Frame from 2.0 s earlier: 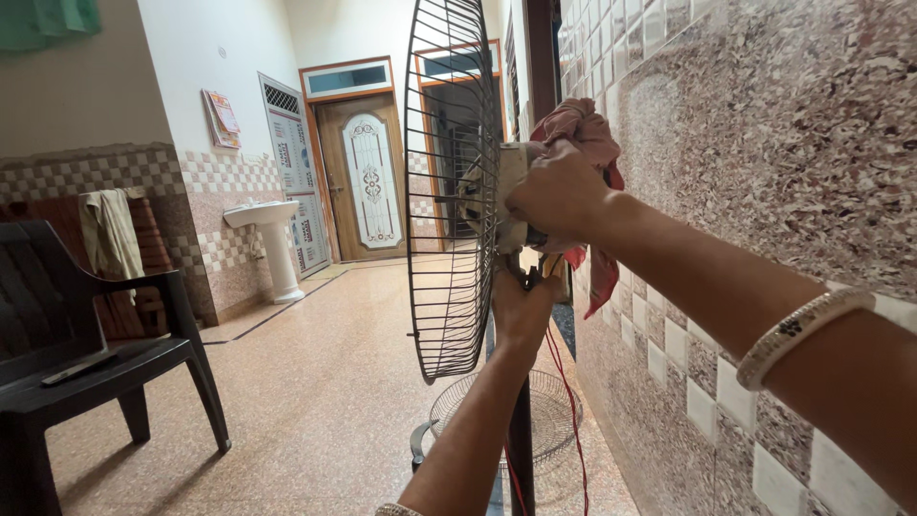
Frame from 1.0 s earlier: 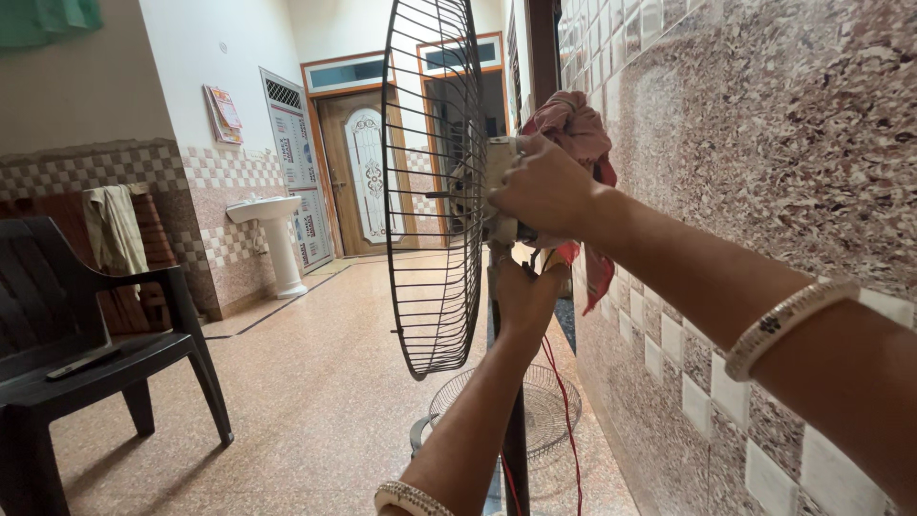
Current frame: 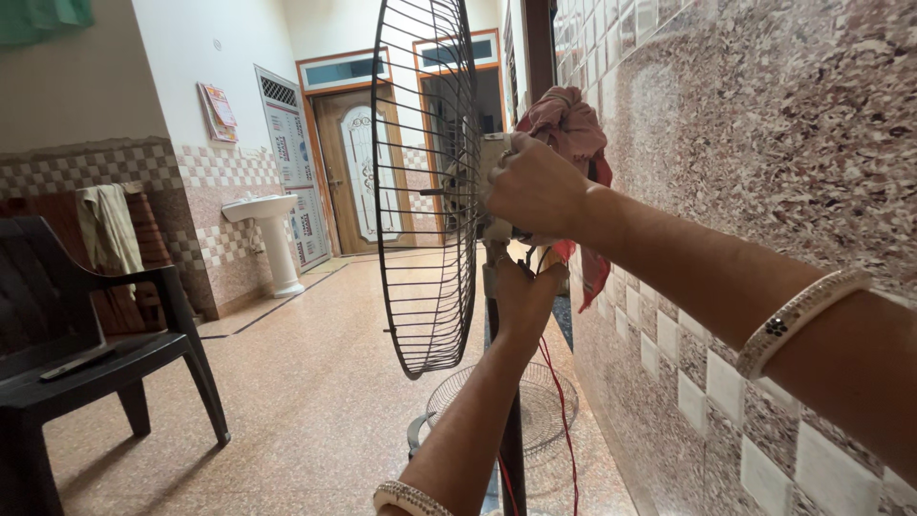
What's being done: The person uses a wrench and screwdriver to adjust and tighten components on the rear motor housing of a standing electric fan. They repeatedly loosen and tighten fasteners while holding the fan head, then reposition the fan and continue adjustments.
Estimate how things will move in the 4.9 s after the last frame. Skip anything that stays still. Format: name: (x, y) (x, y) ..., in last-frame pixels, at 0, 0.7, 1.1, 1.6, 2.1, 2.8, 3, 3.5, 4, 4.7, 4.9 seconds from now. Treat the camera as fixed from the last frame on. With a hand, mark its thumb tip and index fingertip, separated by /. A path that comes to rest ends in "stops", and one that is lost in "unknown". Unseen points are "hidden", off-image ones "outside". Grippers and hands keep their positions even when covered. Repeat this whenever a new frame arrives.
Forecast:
standing electric fan: (490, 192) (496, 190) (499, 188) (497, 183) (503, 186) (506, 187) (508, 186) (516, 186) outside stops
silver open-end wrench: hidden hidden hidden hidden hidden hidden hidden hidden (541, 245) (537, 387) (517, 431)
left hand: (563, 265)/(523, 242) (562, 266)/(528, 236) (560, 266)/(532, 241) (545, 278)/(513, 232) (526, 255)/(521, 245) (562, 272)/(521, 258) (563, 278)/(512, 247) (557, 302)/(525, 279) (577, 300)/(530, 275) (548, 412)/(537, 404) (515, 445)/(502, 438)
right hand: (510, 201)/(510, 199) (517, 205)/(519, 203) (518, 203)/(521, 203) (524, 250)/(520, 229) (504, 247)/(505, 241) (505, 251)/(508, 253) (505, 250)/(509, 255) (509, 254)/(515, 262) (543, 256)/(544, 275) (543, 397)/(531, 407) (516, 438)/(512, 459)

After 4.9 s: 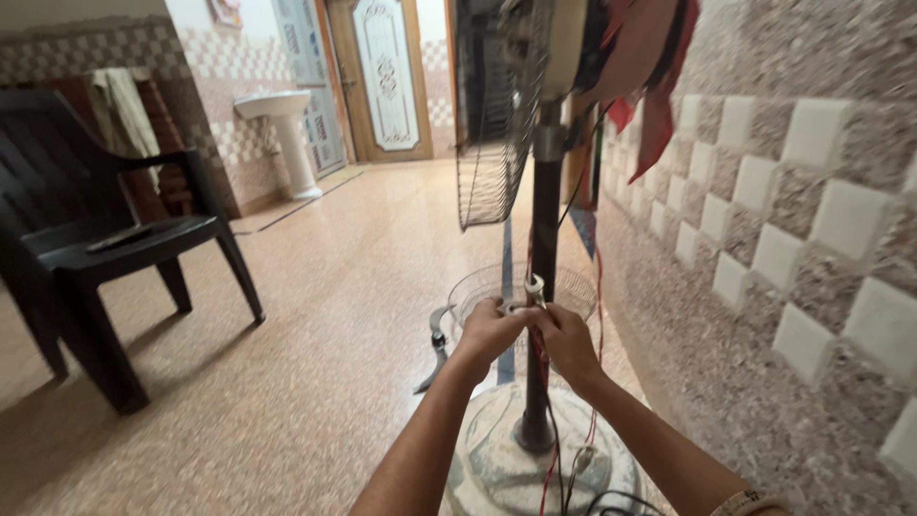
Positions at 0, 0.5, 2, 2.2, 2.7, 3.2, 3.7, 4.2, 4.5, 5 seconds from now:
silver open-end wrench: (537, 304) (477, 393) outside outside outside outside (436, 493) (431, 396) (412, 314) (283, 40)
small dark bolt: hidden hidden hidden hidden hidden hidden (418, 493) (407, 388) (387, 295) outside
left hand: (537, 311)/(522, 310) (472, 389)/(448, 386) outside outside outside outside (416, 496)/(408, 491) (395, 389)/(399, 381) (371, 283)/(376, 283) outside
right hand: (536, 310)/(530, 328) (470, 395)/(468, 405) outside outside outside outside (420, 500)/(422, 500) (415, 382)/(409, 396) (398, 299)/(395, 309) (266, 15)/(257, 28)

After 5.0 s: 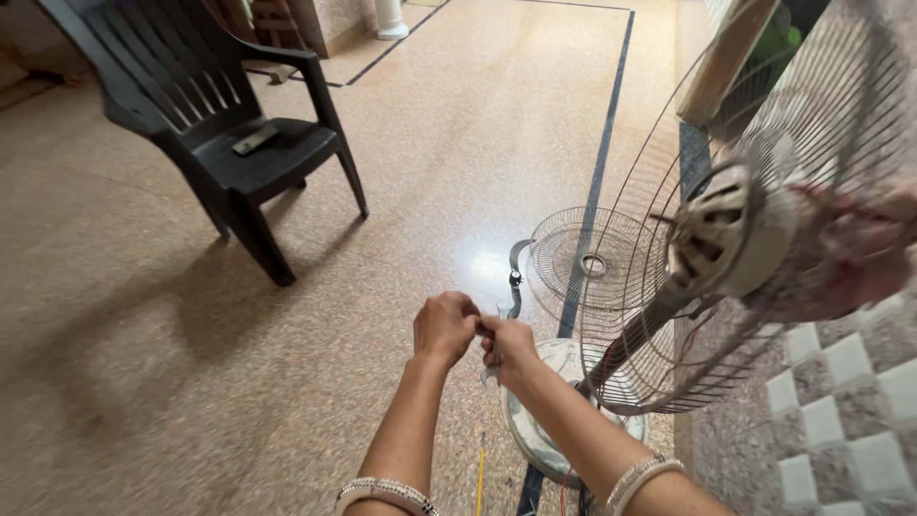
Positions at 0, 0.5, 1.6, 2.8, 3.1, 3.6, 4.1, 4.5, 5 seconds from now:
standing electric fan: (724, 244) (724, 244) (724, 244) (724, 244) (724, 244) (703, 316) (657, 306) (654, 326) (659, 361)
silver open-end wrench: (496, 341) (501, 270) (643, 118) (723, 189) (724, 216) (693, 195) (673, 148) (683, 178) (697, 241)
small dark bolt: (479, 320) (475, 237) hidden hidden hidden hidden hidden hidden hidden
left hand: (473, 320)/(477, 318) (469, 236)/(474, 238) (633, 67)/(630, 71) (714, 144)/(725, 149) (719, 154)/(730, 159) (701, 115)/(721, 116) (653, 125)/(695, 133) (675, 142)/(710, 150) (719, 193)/(712, 208)
right hand: (485, 317)/(481, 325) (485, 233)/(482, 246) (652, 73)/(641, 94) (759, 165)/(742, 173) (759, 201)/(754, 215) (738, 179)/(741, 196) (704, 135)/(691, 150) (722, 162)/(707, 182) (710, 230)/(703, 253)

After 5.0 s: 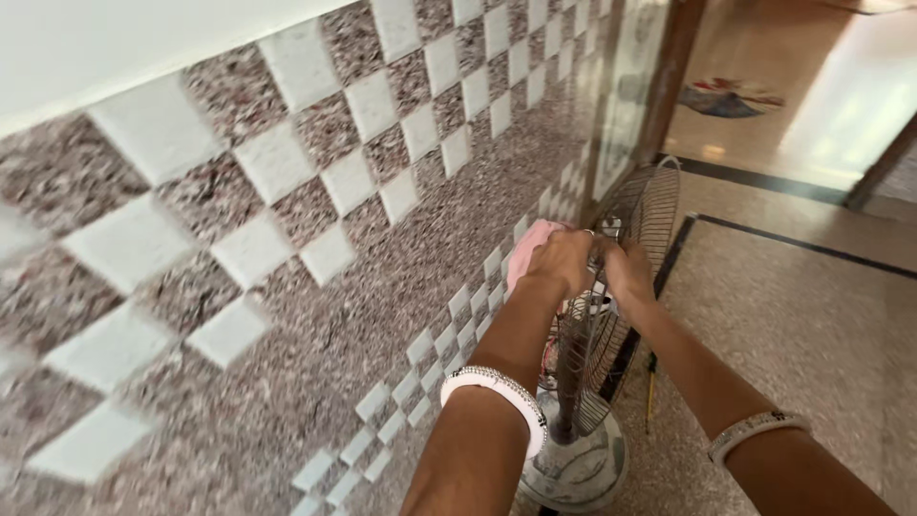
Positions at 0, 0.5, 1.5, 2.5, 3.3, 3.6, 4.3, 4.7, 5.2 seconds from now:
standing electric fan: (590, 294) (611, 285) (683, 246) (681, 202) (670, 209) (667, 213) (677, 213) (694, 177) (682, 172)
silver open-end wrench: (608, 251) (639, 233) (730, 162) (747, 123) (708, 117) (705, 118) (646, 194) (643, 222) (624, 286)
left hand: (570, 272)/(600, 245) (598, 254)/(610, 241) (683, 190)/(687, 171) (739, 149)/(728, 111) (716, 108)/(726, 100) (711, 95)/(716, 94) (703, 169)/(704, 164) (684, 226)/(689, 208) (661, 228)/(681, 233)
right hand: (604, 239)/(600, 248) (619, 230)/(643, 233) (754, 172)/(766, 152) (747, 151)/(777, 104) (715, 110)/(743, 86) (715, 110)/(726, 94) (646, 186)/(662, 172) (632, 216)/(643, 212) (626, 276)/(646, 241)

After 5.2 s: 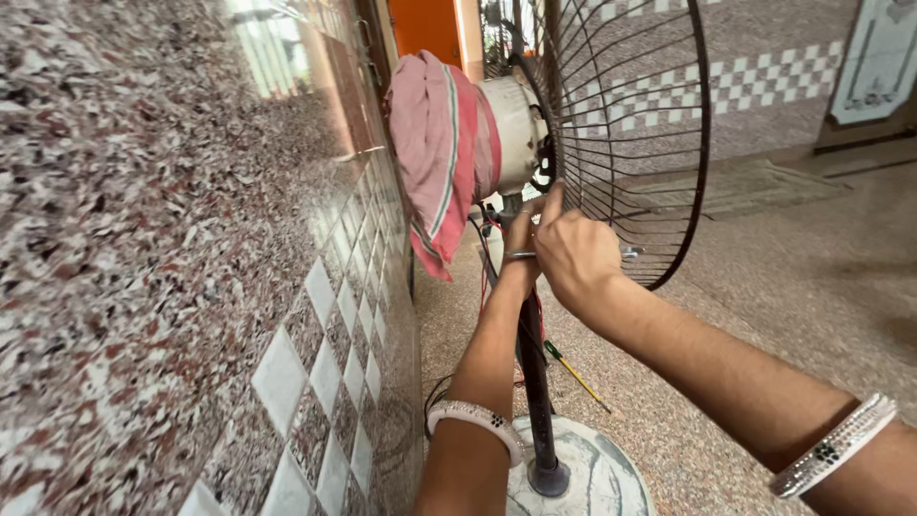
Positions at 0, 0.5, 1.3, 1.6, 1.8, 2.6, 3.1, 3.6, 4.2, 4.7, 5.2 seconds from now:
standing electric fan: (516, 136) (536, 136) (542, 137) (538, 138) (537, 136) (537, 133) (535, 138) (511, 127) (535, 123) (532, 131) (524, 132)
silver open-end wrench: (570, 254) (587, 237) (591, 238) (586, 239) (585, 236) (584, 235) (573, 235) (545, 240) (725, 188) (787, 224) (685, 198)
left hand: (533, 202)/(550, 201) (569, 180)/(560, 175) (576, 166)/(568, 173) (578, 170)/(573, 194) (572, 188)/(566, 195) (573, 172)/(565, 196) (562, 201)/(558, 196) (544, 173)/(537, 185) (556, 184)/(554, 182) (698, 196)/(680, 195) (626, 177)/(538, 162)
right hand: (565, 242)/(563, 179) (579, 232)/(586, 202) (583, 232)/(589, 201) (577, 233)/(584, 203) (573, 233)/(577, 221) (574, 235)/(575, 229) (557, 229)/(561, 212) (562, 245)/(550, 234) (743, 185)/(702, 190) (750, 190)/(726, 193) (673, 177)/(653, 179)

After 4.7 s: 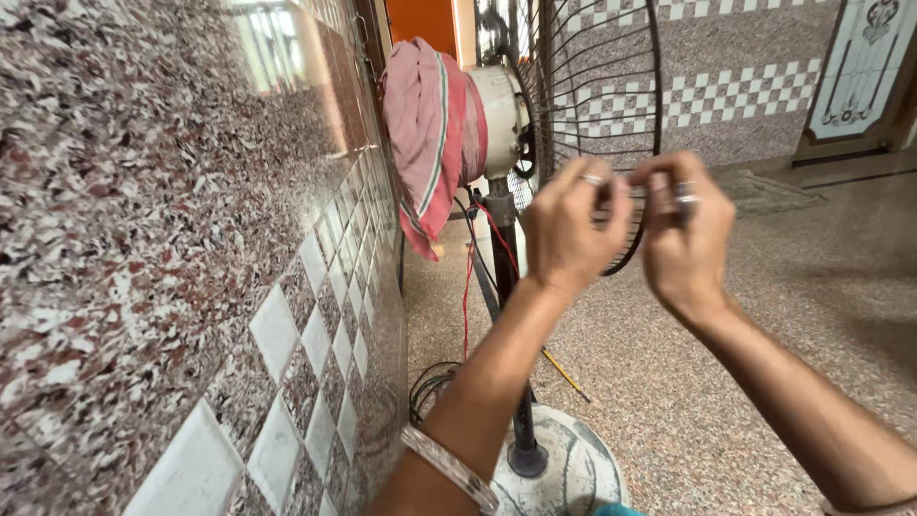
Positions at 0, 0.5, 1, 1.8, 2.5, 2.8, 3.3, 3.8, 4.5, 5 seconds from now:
standing electric fan: (502, 126) (503, 131) (509, 130) (514, 138) (521, 142) (523, 138) (520, 132) (518, 124) stops
silver open-end wrench: (685, 201) (637, 192) (590, 176) (575, 189) hidden hidden hidden (615, 226) (651, 206) (655, 261)
left hand: (621, 178)/(611, 179) (575, 166)/(510, 154) (512, 167)/(512, 165) (511, 174)/(511, 176) (522, 174)/(522, 175) (520, 172)/(523, 174) (531, 180)/(526, 178) (553, 260)/(549, 262) (745, 291)/(691, 310) (748, 342)/(693, 343)
right hand: (659, 175)/(643, 177) (628, 173)/(611, 175) (565, 159)/(561, 169) (578, 197)/(567, 188) (574, 206)/(564, 195) (570, 197)/(559, 181) (569, 195)/(559, 178) (598, 226)/(588, 224) (647, 222)/(648, 230) (729, 320)/(724, 324)

